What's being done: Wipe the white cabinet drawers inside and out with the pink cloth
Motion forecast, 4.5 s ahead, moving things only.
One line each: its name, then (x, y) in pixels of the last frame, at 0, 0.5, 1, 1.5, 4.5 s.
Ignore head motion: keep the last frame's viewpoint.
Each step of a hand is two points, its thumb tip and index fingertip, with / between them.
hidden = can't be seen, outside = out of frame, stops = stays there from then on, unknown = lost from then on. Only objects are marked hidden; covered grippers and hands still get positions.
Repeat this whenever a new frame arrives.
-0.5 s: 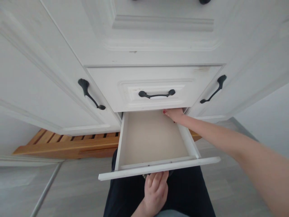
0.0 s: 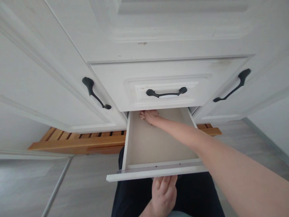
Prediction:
pink cloth: (155, 118) (138, 123) (138, 158) hidden (174, 124)
left hand: (170, 184)/(176, 175) (170, 183)/(176, 177) (170, 183)/(175, 176) (169, 183)/(176, 176) outside

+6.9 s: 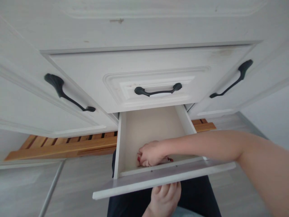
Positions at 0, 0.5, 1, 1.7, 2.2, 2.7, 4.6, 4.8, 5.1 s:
pink cloth: (144, 160) (189, 135) (204, 157) (96, 182) (141, 180) (121, 174) (135, 180) (172, 173) (223, 163)
right hand: (147, 164)/(149, 169) (180, 161)/(183, 156) (199, 151)/(200, 153) (105, 184)/(94, 190) (158, 189)/(148, 186) (130, 179)/(123, 184) (123, 208)/(116, 199) unknown

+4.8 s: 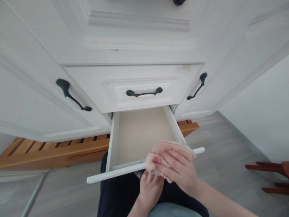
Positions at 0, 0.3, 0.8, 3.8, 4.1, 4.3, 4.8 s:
pink cloth: (156, 158) (195, 148) (169, 113) (178, 116) (143, 117) (129, 118) (114, 117)
white drawer with black handle: (143, 140) (143, 142) (145, 143) (144, 122) (145, 118) (145, 118) (142, 120)

